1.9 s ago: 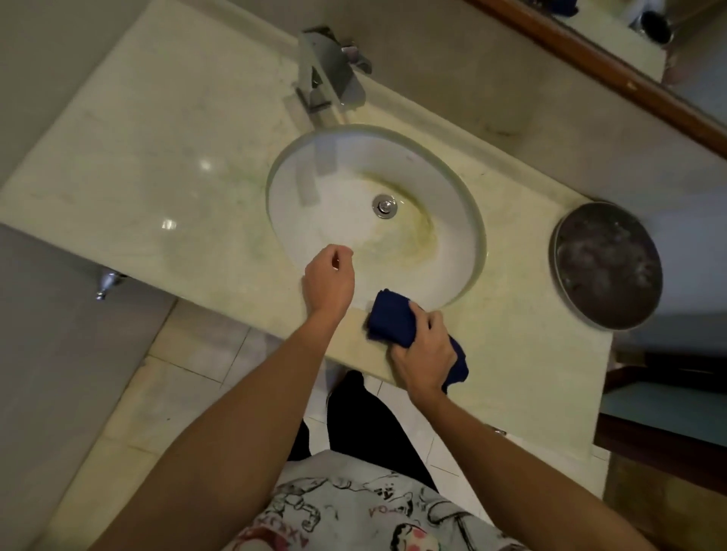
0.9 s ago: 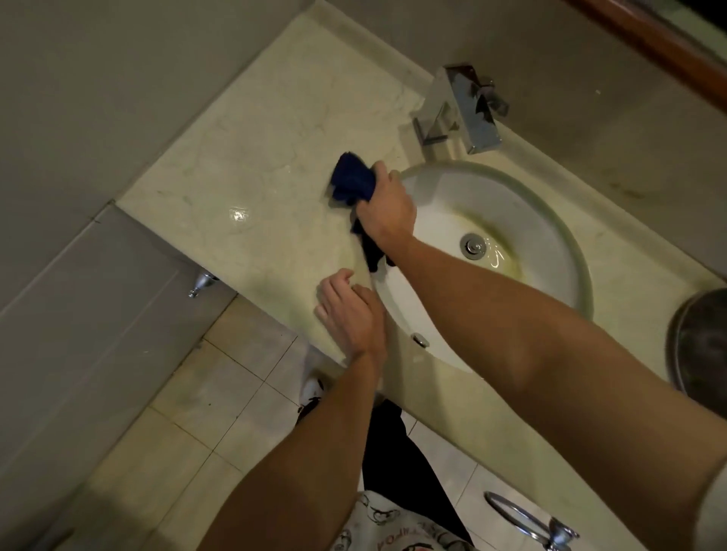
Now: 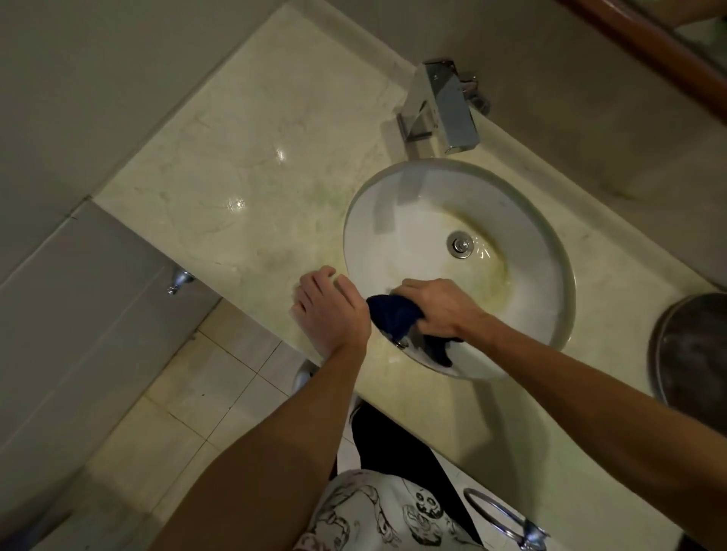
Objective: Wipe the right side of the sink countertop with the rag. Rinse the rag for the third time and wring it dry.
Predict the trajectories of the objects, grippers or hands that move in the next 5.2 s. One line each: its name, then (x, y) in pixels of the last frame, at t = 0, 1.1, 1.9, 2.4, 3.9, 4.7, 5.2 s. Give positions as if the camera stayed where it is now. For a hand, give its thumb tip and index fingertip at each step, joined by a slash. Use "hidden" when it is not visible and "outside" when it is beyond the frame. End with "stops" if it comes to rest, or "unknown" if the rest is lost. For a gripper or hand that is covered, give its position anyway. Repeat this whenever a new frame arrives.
dark blue rag: (409, 323) (406, 197) (509, 340) (432, 340) (424, 246) (427, 196) (426, 218)
left hand: (334, 280)/(329, 276) (341, 283)/(328, 271) (337, 282)/(325, 266) (340, 280)/(324, 264) (434, 234)/(414, 226) (420, 210)/(427, 187) (420, 242)/(433, 202)
right hand: (412, 321)/(394, 297) (430, 188)/(404, 165) (537, 369)/(541, 343) (459, 360)/(458, 341) (428, 273)/(431, 225) (483, 96)/(480, 89) (446, 189)/(405, 215)

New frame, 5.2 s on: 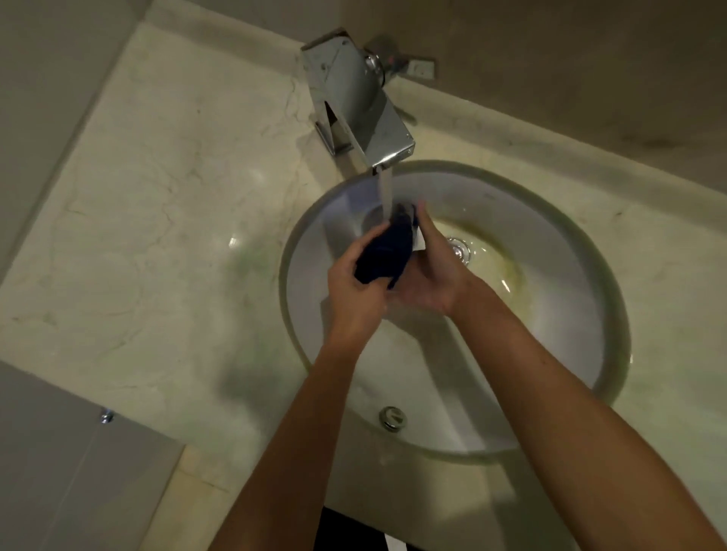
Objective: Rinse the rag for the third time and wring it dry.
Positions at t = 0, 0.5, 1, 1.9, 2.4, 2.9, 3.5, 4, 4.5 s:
dark blue rag: (387, 250) (414, 252) (375, 235) (383, 233) (388, 246) (445, 278) (437, 295) (438, 301) (443, 310)
left hand: (388, 284)/(389, 229) (431, 213)/(404, 222) (392, 209)/(368, 206) (385, 211)/(365, 196) (393, 224)/(382, 206) (419, 219)/(433, 202) (446, 248)/(437, 250) (446, 248)/(445, 253) (418, 240)/(427, 254)
right hand: (403, 207)/(363, 250) (400, 271)/(403, 252) (370, 276)/(392, 220) (419, 254)/(414, 231) (434, 107)/(422, 64) (442, 230)/(404, 258) (430, 330)/(442, 327) (439, 344)/(443, 316) (441, 344)/(436, 337)

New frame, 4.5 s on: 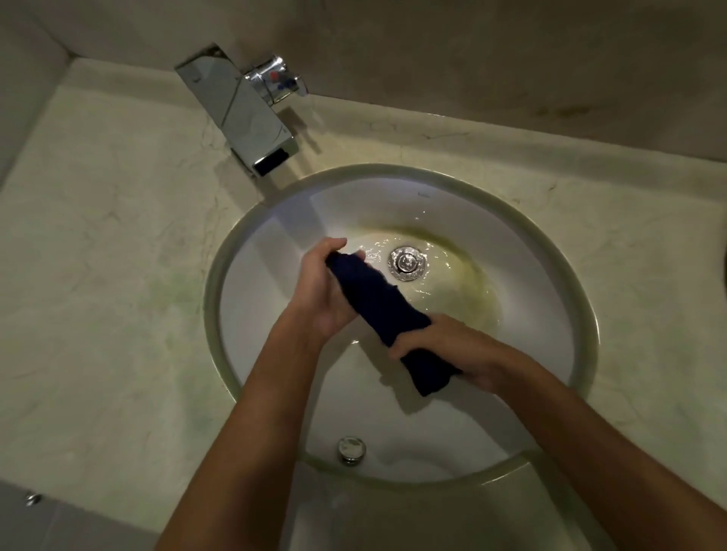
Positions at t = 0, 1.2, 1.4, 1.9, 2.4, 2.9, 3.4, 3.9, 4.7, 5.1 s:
dark blue rag: (390, 318) (389, 304) (374, 304) (371, 316) (383, 304) (384, 314) (404, 291) (380, 306) (370, 308) (360, 301)
left hand: (354, 249)/(366, 261) (395, 259)/(389, 256) (383, 254)/(376, 252) (378, 272)/(376, 278) (349, 211)/(368, 234) (367, 251)/(361, 259) (370, 259)/(379, 236) (359, 179)/(378, 232) (376, 253)/(367, 257) (369, 252)/(360, 258)
right hand: (388, 354)/(387, 349) (393, 334)/(404, 303) (367, 350)/(386, 315) (370, 377)/(388, 329) (383, 363)/(397, 355) (396, 361)/(401, 354) (435, 349)/(382, 344) (384, 343)/(360, 357) (379, 323)/(390, 312) (370, 311)/(383, 297)

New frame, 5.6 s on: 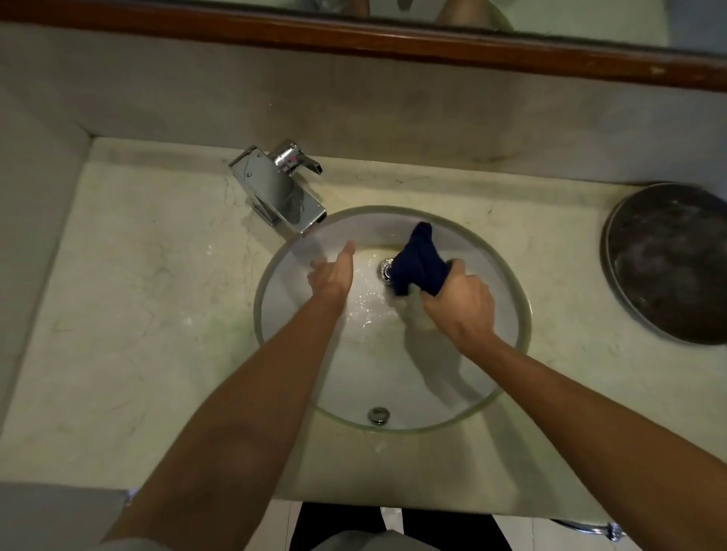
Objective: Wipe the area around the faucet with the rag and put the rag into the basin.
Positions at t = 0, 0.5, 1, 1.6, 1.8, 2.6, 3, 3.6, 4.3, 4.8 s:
dark blue rag: (420, 264) (430, 265) (449, 288) (425, 281) (423, 290) (496, 317) (502, 294) (518, 287) (470, 274) (480, 334)
left hand: (358, 246)/(328, 264) (425, 253)/(429, 260) (435, 266)/(439, 275) (406, 277)/(435, 260) (399, 277)/(428, 258) (512, 279)/(502, 276) (486, 291)/(483, 276) (506, 248)/(503, 247) (421, 220)/(425, 220) (459, 282)/(464, 291)
right hand: (425, 289)/(448, 275) (427, 292)/(429, 302) (475, 288)/(448, 289) (485, 309)/(467, 295) (490, 291)/(483, 288) (529, 249)/(509, 232) (532, 277)/(521, 241) (583, 229)/(532, 233) (540, 239)/(538, 263) (469, 273)/(474, 302)

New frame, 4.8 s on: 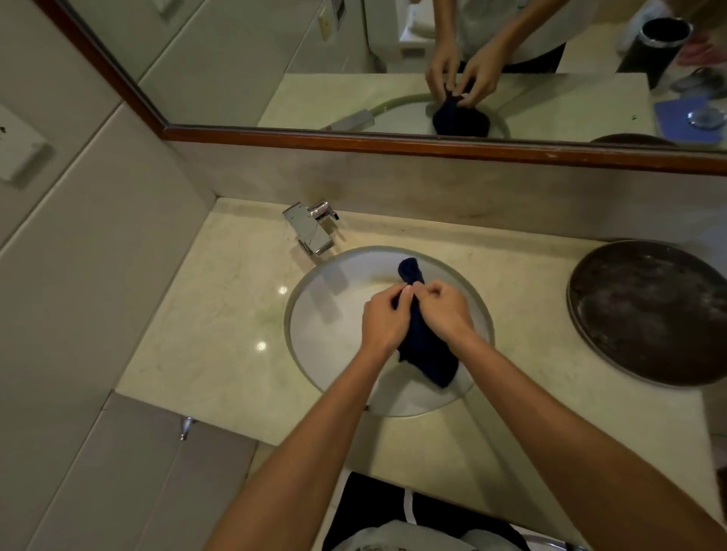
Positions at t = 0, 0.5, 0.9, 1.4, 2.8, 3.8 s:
dark blue rag: (424, 329) (394, 300) (412, 304) (407, 304) (373, 352) (249, 290)
left hand: (409, 289)/(416, 298) (374, 281)/(391, 270) (340, 275)/(369, 304) (390, 288)/(383, 296) (359, 354)/(351, 347) (230, 276)/(219, 281)
right hand: (418, 284)/(418, 304) (421, 304)/(404, 279) (394, 267)/(396, 276) (420, 274)/(422, 281) (386, 323)/(388, 316) (245, 280)/(270, 274)

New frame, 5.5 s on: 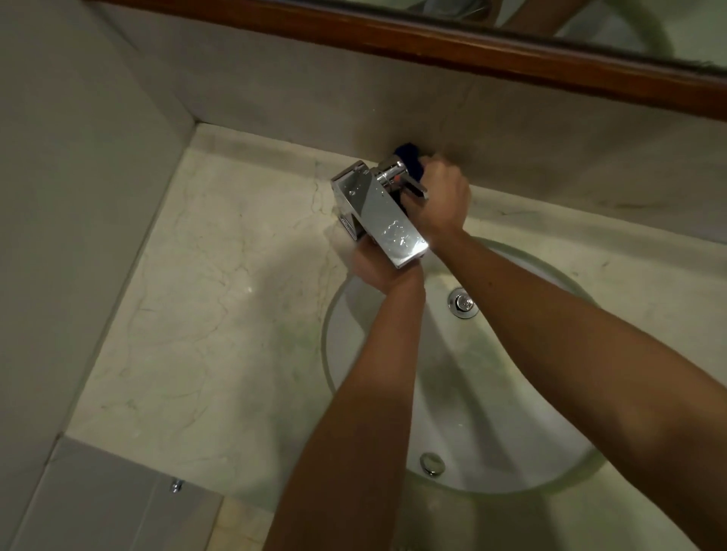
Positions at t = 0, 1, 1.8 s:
dark blue rag: (406, 182) (565, 230) outside
left hand: (384, 228)/(388, 236) (540, 212)/(520, 216) outside/(721, 362)
right hand: (407, 189)/(417, 180) (578, 213)/(593, 240) outside

